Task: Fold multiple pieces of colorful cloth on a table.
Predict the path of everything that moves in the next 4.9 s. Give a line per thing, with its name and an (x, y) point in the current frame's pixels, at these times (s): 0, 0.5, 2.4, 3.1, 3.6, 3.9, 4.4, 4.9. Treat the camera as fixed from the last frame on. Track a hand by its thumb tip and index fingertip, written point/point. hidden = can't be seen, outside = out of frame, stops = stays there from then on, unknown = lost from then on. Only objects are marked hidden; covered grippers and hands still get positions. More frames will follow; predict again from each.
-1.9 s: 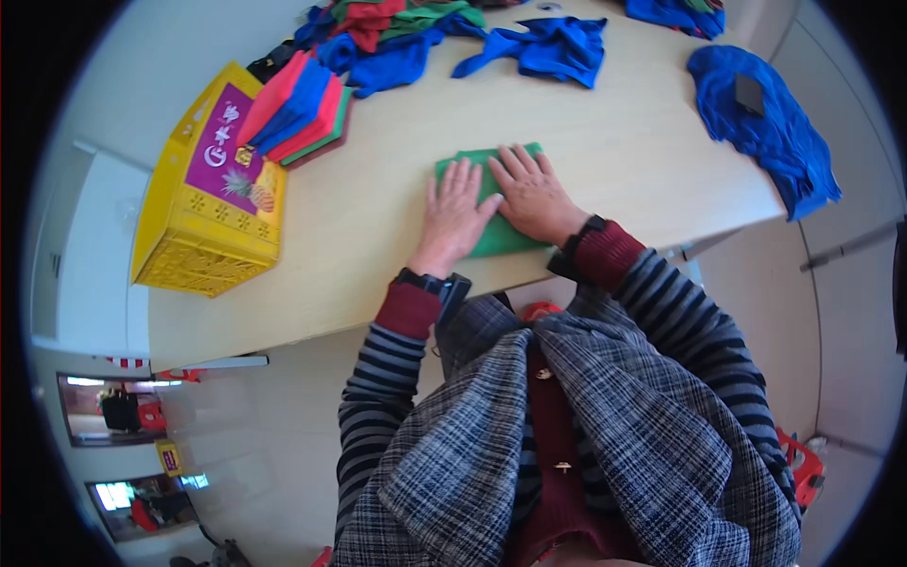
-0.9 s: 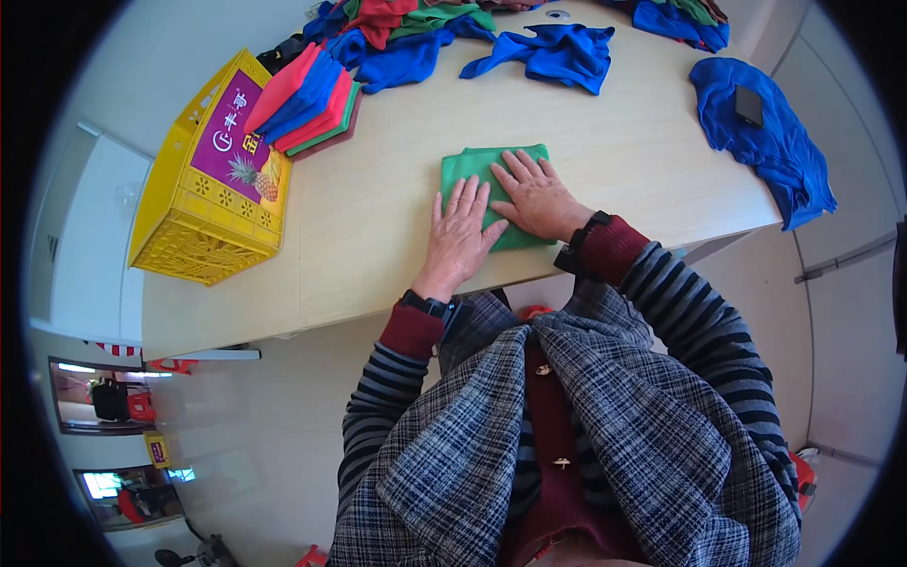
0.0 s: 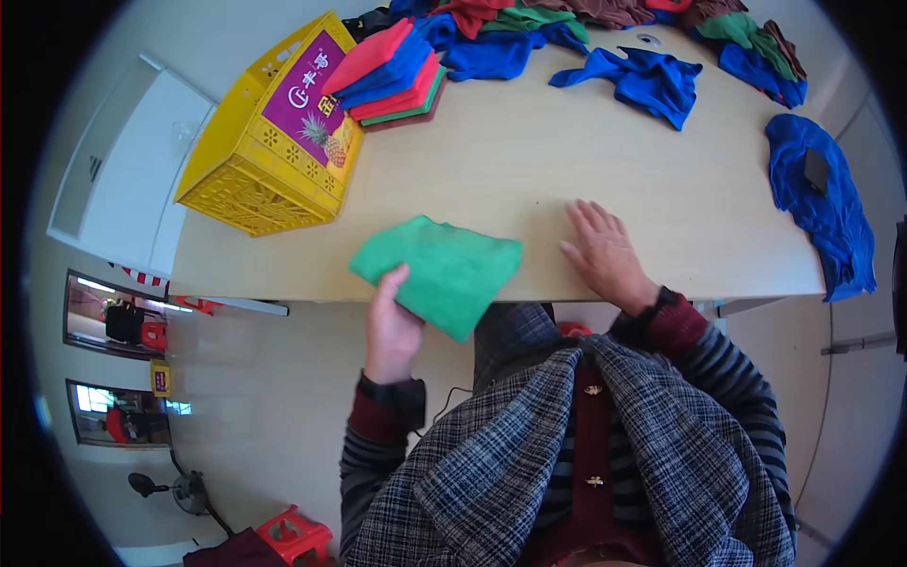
folded green cloth: (442, 271) outside (380, 38) stops
blue cloth: (642, 82) (642, 82) (642, 82) (649, 79) (727, 115) (768, 241) (716, 234) (645, 248)
left hand: (400, 262)/(413, 245) (300, 14)/(311, 11) (377, 43)/(374, 46) (489, 270)/(490, 259) (509, 258)/(509, 250) (627, 244)/(627, 233) (598, 249)/(596, 232) (513, 215)/(523, 203)
right hand: (568, 246)/(574, 205) (613, 262)/(619, 225) (616, 261)/(622, 227) (679, 110)/(681, 120) (843, 134)/(831, 119) (858, 241)/(847, 215) (626, 255)/(623, 244) (696, 230)/(691, 215)

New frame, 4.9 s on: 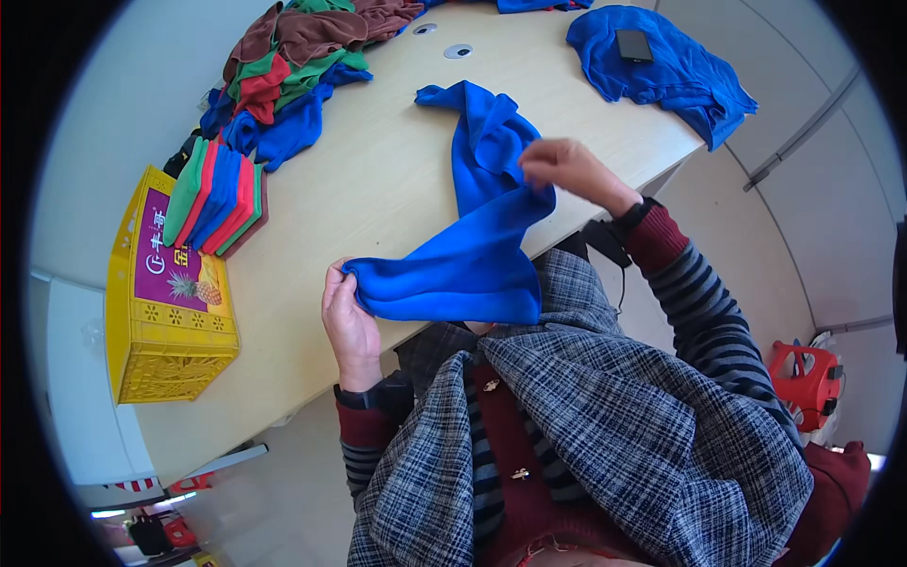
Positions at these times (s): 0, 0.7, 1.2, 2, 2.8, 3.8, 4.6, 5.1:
blue cloth: (482, 227) (442, 224) (373, 111) (412, 234) (421, 262) (419, 273) (407, 237) (413, 204)
left hand: (352, 272)/(354, 257) (254, 250)/(258, 248) (164, 204)/(167, 204) (290, 377)/(294, 373) (350, 227)/(346, 220) (353, 215)/(334, 199) (463, 297)/(456, 288) (345, 321)/(339, 310)
right hand: (528, 177)/(517, 166) (560, 35)/(551, 35) outside (645, 130)/(636, 130) (376, 191)/(363, 193) (370, 209)/(342, 211) (371, 136)/(357, 140) (447, 16)/(437, 16)

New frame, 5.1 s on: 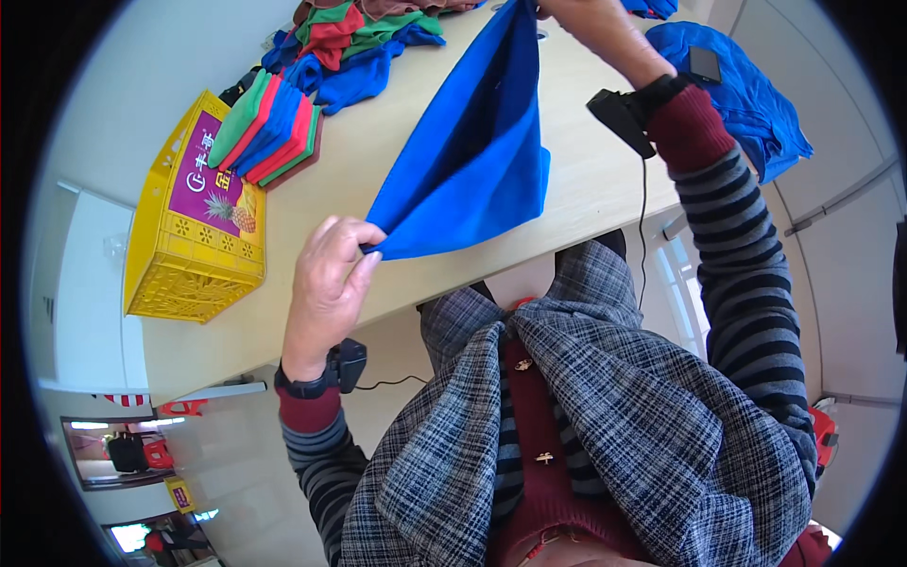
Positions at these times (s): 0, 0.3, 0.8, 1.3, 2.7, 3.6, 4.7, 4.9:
blue cloth: (472, 159) (485, 130) (435, 124) (486, 38) (454, 180) (463, 191) stops
left hand: (380, 261)/(377, 247) (328, 246)/(325, 237) (221, 184)/(212, 182) (292, 26)/(290, 19) (412, 289)/(411, 282) (407, 307)/(410, 299) (411, 311)/(413, 301) (411, 299)/(411, 285)
right hand: outside outside outside outside (573, 173)/(567, 170) (581, 178)/(586, 173) (583, 174)/(582, 163) (513, 202)/(506, 173)

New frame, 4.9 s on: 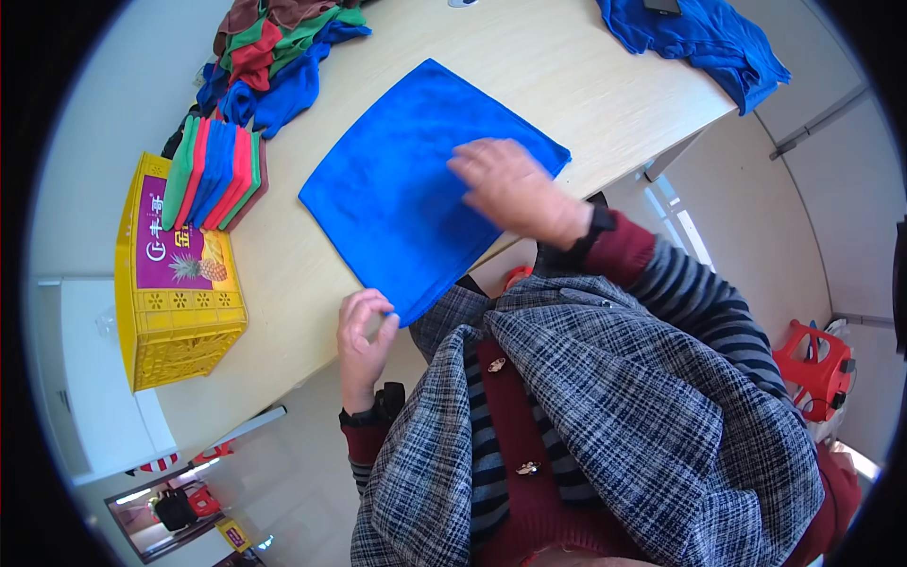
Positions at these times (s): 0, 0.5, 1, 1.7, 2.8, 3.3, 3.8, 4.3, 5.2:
left hand: (389, 317)/(385, 304) (389, 268)/(357, 236) (394, 201)/(374, 164) (456, 90)/(445, 67) (413, 286)/(396, 249) (424, 306)/(410, 282) (421, 303)/(409, 293) (382, 281)/(377, 279) (317, 176)/(310, 174)
right hand: (471, 190)/(457, 161) (487, 166)/(495, 119) (453, 193)/(451, 147) unknown

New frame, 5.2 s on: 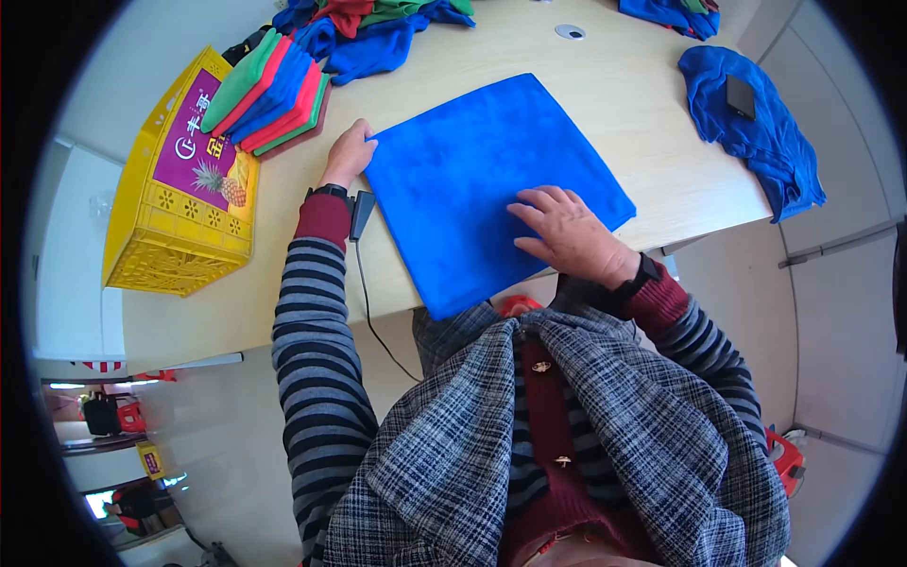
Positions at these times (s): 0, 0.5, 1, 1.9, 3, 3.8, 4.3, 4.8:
blue cloth: (489, 184) (484, 184) (475, 193) (474, 192) (473, 187) (477, 203) stops
left hand: (375, 142)/(368, 137) (422, 189)/(418, 167) (431, 306)/(423, 272) (364, 228)/(357, 226) (370, 205)/(355, 181) (372, 222)/(356, 201) (367, 214)/(349, 194) (373, 254)/(347, 236)
right hand: (516, 258)/(506, 223) (523, 258)/(513, 229) (561, 272)/(544, 220) (569, 158)/(566, 146) (574, 170)/(576, 142) (579, 183)/(586, 157) (572, 170)/(581, 162) (580, 199)/(592, 181)

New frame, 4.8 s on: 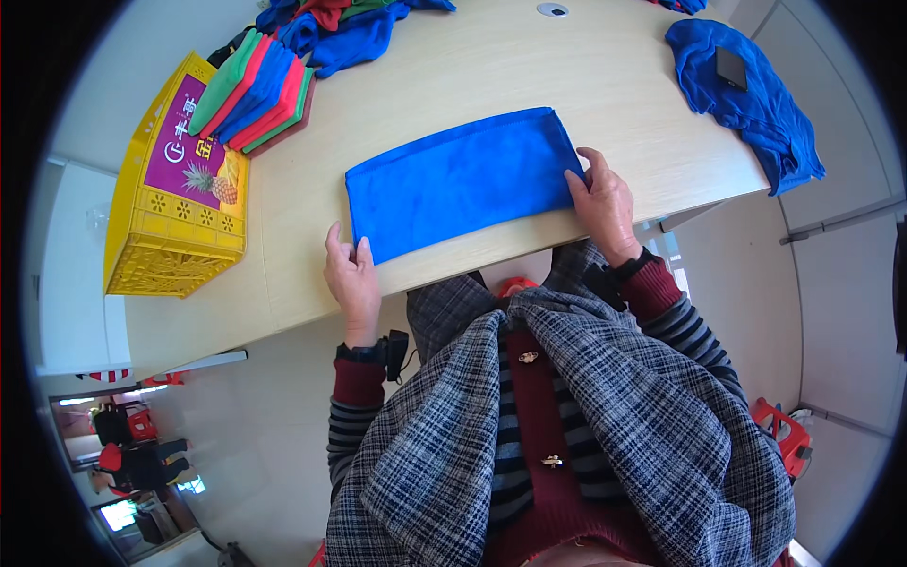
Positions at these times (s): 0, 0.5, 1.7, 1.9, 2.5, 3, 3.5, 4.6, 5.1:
blue cloth: (462, 181) (465, 188) (466, 185) (466, 185) (466, 185) (466, 185) (465, 185) (478, 163) (509, 160)
right hand: (569, 174)/(580, 156) (580, 170)/(583, 153) (520, 176)/(525, 138) (533, 166)/(541, 130) (501, 170)/(507, 130) unknown

